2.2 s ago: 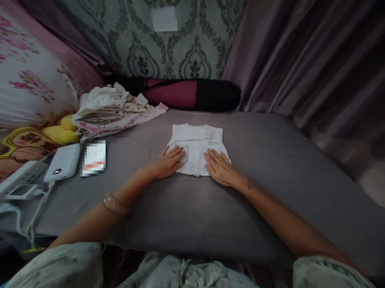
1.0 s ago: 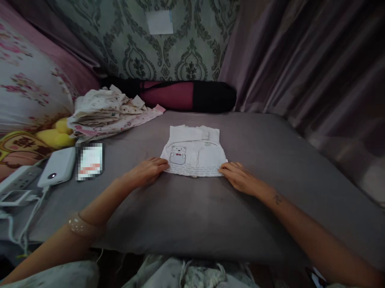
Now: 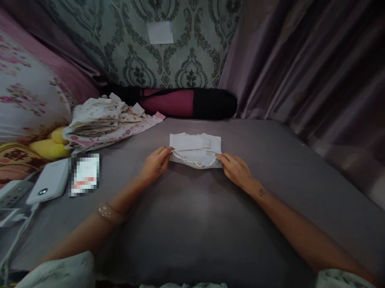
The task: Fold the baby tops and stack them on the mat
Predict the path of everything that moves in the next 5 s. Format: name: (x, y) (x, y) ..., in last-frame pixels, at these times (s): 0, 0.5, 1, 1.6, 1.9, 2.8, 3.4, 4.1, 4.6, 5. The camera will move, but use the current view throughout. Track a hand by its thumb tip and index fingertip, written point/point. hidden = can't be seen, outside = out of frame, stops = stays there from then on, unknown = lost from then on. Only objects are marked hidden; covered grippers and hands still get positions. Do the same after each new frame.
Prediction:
white baby top with bear print: (196, 152) (195, 144) stops
left hand: (169, 155)/(175, 150) (174, 135)/(178, 132) (173, 136)/(170, 134) (189, 135)/(194, 130) (189, 138)/(194, 136) (186, 125)/(186, 121) (192, 142)/(188, 136) (180, 141)/(176, 136) (178, 141)/(175, 135) (179, 145)/(177, 139)
right hand: (225, 163)/(215, 157) (220, 141)/(213, 136) (219, 138)/(222, 136) (204, 133)/(200, 129) (203, 133)/(200, 129) (207, 127)/(204, 124) (198, 142)/(198, 136) (209, 142)/(214, 136) (210, 142)/(213, 137) (208, 142)/(210, 137)

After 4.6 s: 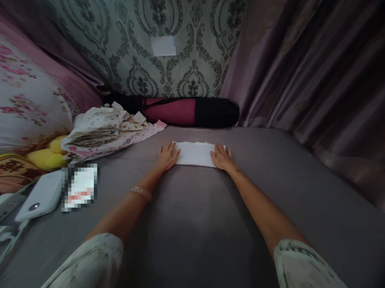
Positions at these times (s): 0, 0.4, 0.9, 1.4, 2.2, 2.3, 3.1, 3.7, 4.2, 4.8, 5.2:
left hand: (179, 151)/(176, 144) (180, 155)/(179, 148) (179, 155)/(178, 148) (179, 155)/(178, 148) (177, 154)/(177, 148) (176, 153)/(176, 147) (162, 145)/(165, 142) (175, 150)/(176, 144) (181, 155)/(178, 147) (181, 155)/(178, 148) (183, 151)/(180, 147)
right hand: (212, 152)/(215, 146) (210, 152)/(212, 146) (199, 149)/(201, 142) (197, 150)/(200, 145) (185, 149)/(188, 142) (181, 149)/(185, 142) (168, 152)/(168, 144) (185, 147)/(185, 140) (190, 152)/(191, 145) (203, 152)/(203, 146) (208, 149)/(209, 143)

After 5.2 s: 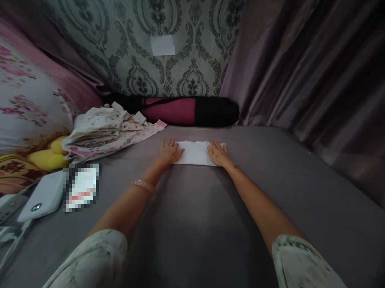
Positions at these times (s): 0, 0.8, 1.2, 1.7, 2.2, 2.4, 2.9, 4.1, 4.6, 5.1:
white baby top with bear print: (196, 154) (198, 153) (197, 154) (198, 153) (199, 141) (198, 151) (197, 173) stops
right hand: (208, 148)/(209, 142) (214, 147)/(210, 147) (216, 150)/(215, 148) (216, 147)/(214, 145) (223, 138)/(219, 135) (225, 150)/(219, 148) (230, 182)/(218, 179) (197, 166)/(196, 157) (196, 165)/(194, 156) (203, 163)/(204, 156)

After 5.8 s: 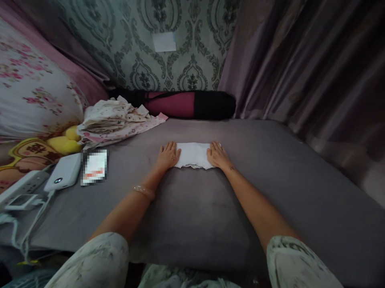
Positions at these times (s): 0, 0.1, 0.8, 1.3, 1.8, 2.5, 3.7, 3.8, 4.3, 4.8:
right hand: (209, 149)/(211, 143) (209, 150)/(211, 144) (209, 151)/(211, 145) (191, 149)/(192, 142) (187, 150)/(189, 144) (178, 150)/(181, 143) (166, 153)/(167, 144) (166, 150)/(168, 142) (195, 150)/(194, 143) (194, 152)/(193, 145)

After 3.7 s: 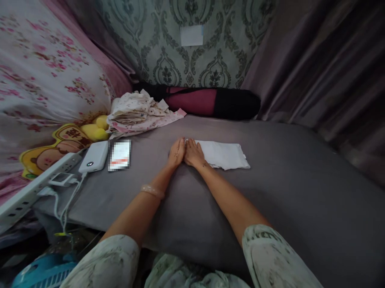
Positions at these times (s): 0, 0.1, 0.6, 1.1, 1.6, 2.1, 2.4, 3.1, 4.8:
white baby top with bear print: (215, 154) (215, 154) (215, 154) (215, 154) (215, 154) (215, 154) (215, 154) (237, 156) (379, 201)
left hand: (182, 140)/(187, 139) (182, 140)/(186, 139) (205, 149)/(205, 142) (208, 153)/(208, 147) (185, 143)/(179, 147) (192, 147)/(187, 148) (192, 146)/(188, 144) (211, 142)/(205, 142) (317, 183)/(307, 176)
right hand: (185, 149)/(187, 141) (186, 146)/(188, 139) (215, 149)/(214, 142) (213, 152)/(212, 144) (247, 152)/(245, 155) (237, 152)/(241, 153) (238, 153)/(238, 151) (254, 151)/(261, 155) outside

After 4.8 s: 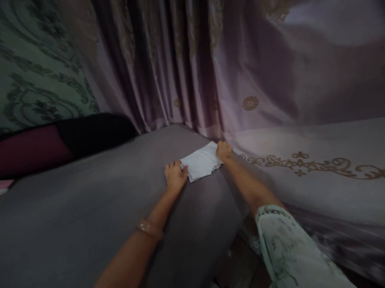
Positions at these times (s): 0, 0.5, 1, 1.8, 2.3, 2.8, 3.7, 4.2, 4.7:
left hand: (186, 166)/(182, 163) (197, 174)/(193, 166) (183, 176)/(181, 169) (139, 198)/(138, 186) (125, 204)/(124, 192) (104, 218)/(107, 202) unknown
right hand: (218, 146)/(217, 144) (204, 150)/(206, 147) (201, 151)/(202, 147) (187, 162)/(188, 156) (179, 170)/(179, 161) (154, 182)/(155, 172) (119, 213)/(121, 198) stops

